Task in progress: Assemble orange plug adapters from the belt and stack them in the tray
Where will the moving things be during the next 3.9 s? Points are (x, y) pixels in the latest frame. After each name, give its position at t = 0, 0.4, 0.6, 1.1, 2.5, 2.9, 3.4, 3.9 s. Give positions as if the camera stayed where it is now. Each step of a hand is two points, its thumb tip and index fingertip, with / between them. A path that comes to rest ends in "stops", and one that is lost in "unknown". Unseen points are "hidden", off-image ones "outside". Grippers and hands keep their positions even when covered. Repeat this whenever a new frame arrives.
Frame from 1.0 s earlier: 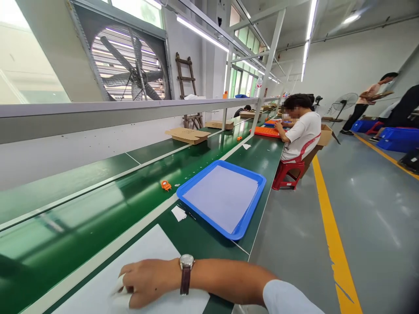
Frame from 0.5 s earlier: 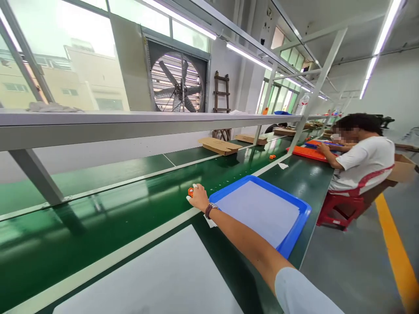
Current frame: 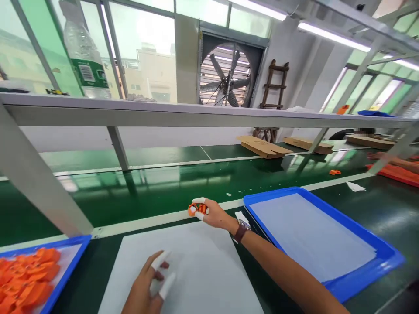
orange plug adapter: (198, 209) (185, 262) (184, 263) (179, 264) (191, 258) (189, 258) (189, 259) (184, 256)
left hand: (171, 274)/(171, 254) (187, 269)/(187, 255) (187, 268)/(180, 255) (175, 267)/(181, 255) (186, 271)/(189, 256) (185, 271)/(189, 254) (187, 270)/(188, 253) (186, 264)/(184, 251)
right hand: (198, 213)/(193, 202) (193, 264)/(178, 248) (191, 269)/(184, 250) (190, 270)/(185, 260) (195, 262)/(191, 256) (193, 264)/(189, 260) (196, 249)/(194, 259) (199, 263)/(191, 263)

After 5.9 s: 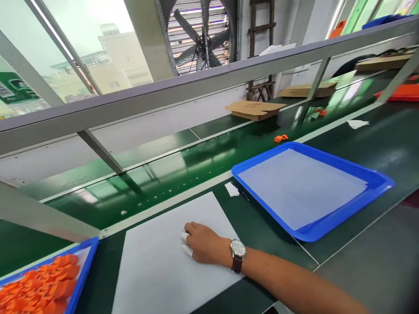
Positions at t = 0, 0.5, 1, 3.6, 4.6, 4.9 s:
orange plug adapter: (281, 138) (281, 138) (281, 138) (281, 138) (200, 170) (149, 250)
right hand: (191, 247)/(193, 247) (188, 251)/(194, 247) (185, 255)/(190, 243) (189, 249)/(186, 243) (206, 174)/(201, 169) (181, 240)/(163, 244)

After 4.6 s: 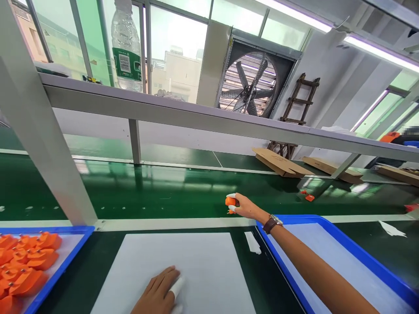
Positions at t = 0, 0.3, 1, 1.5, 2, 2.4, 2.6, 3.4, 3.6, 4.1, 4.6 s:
orange plug adapter: (230, 202) (176, 287) (181, 301) (192, 289) (193, 286) (197, 281) (197, 282) (194, 284) (186, 275) (195, 277) (206, 283)
right hand: (233, 208)/(228, 200) (199, 284)/(178, 280) (193, 303)/(186, 288) (193, 305)/(189, 281) (195, 297)/(192, 279) (197, 289)/(193, 278) (197, 292)/(192, 284) (198, 280)/(194, 282) (204, 282)/(200, 272) (195, 300)/(195, 279) (197, 298)/(194, 279)

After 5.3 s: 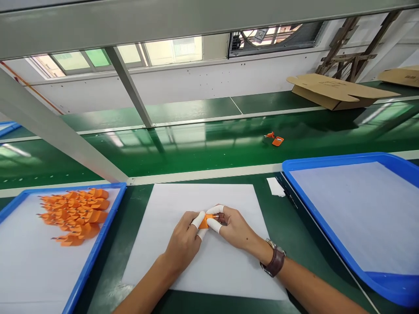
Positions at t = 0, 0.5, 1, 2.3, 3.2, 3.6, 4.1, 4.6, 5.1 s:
orange plug adapter: (207, 222) (202, 216) (205, 218) (205, 218) (206, 222) (205, 222) (204, 222) (173, 220) (22, 250)
left hand: (200, 225)/(209, 216) (203, 223)/(202, 210) (206, 226)/(206, 208) (205, 226)/(206, 209) (199, 226)/(204, 223) (195, 226)/(198, 233) (197, 226)/(206, 215) (174, 228)/(174, 212) (32, 251)/(26, 246)
right hand: (210, 221)/(205, 216) (214, 212)/(206, 209) (212, 220)/(207, 207) (215, 212)/(208, 207) (212, 221)/(207, 218) (210, 222)/(206, 220) (207, 222)/(204, 218) (217, 220)/(208, 209) (209, 178)/(206, 168)

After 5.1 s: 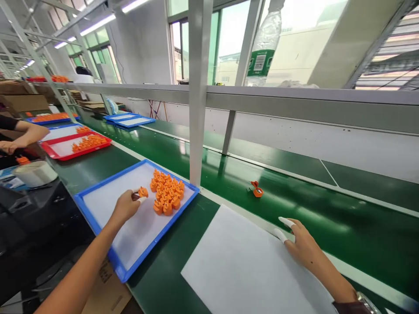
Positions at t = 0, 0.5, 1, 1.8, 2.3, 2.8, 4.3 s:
orange plug adapter: (257, 190) (248, 186) (235, 190) (256, 248) (256, 271) (259, 276) (261, 281)
left hand: (147, 197)/(143, 191) (151, 199)/(152, 190) (153, 194)/(148, 185) (283, 274)/(285, 270) (264, 272)/(276, 266) (268, 279)/(279, 271) (266, 281)/(281, 272)
right hand: (281, 232)/(279, 219) (245, 198)/(244, 192) (237, 206)/(232, 195) (300, 295)/(286, 271) (283, 291)/(279, 271) (284, 292)/(281, 278) (284, 285)/(277, 273)

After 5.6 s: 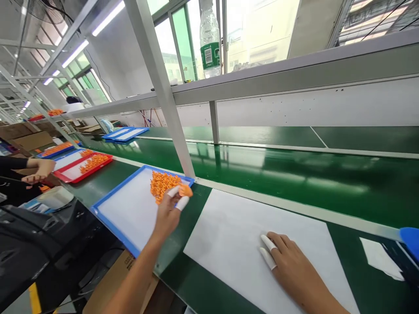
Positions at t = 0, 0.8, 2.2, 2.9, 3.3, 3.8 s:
orange plug adapter: (185, 190) (152, 198) hidden hidden hidden hidden
orange plug adapter: outside outside outside (348, 194) (261, 219) (253, 234)
left hand: (186, 198)/(182, 187) (151, 200)/(150, 195) (244, 240)/(252, 231) (244, 242)/(248, 239) (247, 229)/(252, 216) (250, 242)/(257, 233)
right hand: (285, 261)/(272, 261) (280, 261)/(272, 262) (305, 223)/(294, 213) (341, 192)/(346, 189) (265, 227)/(251, 212) (252, 242)/(251, 222)

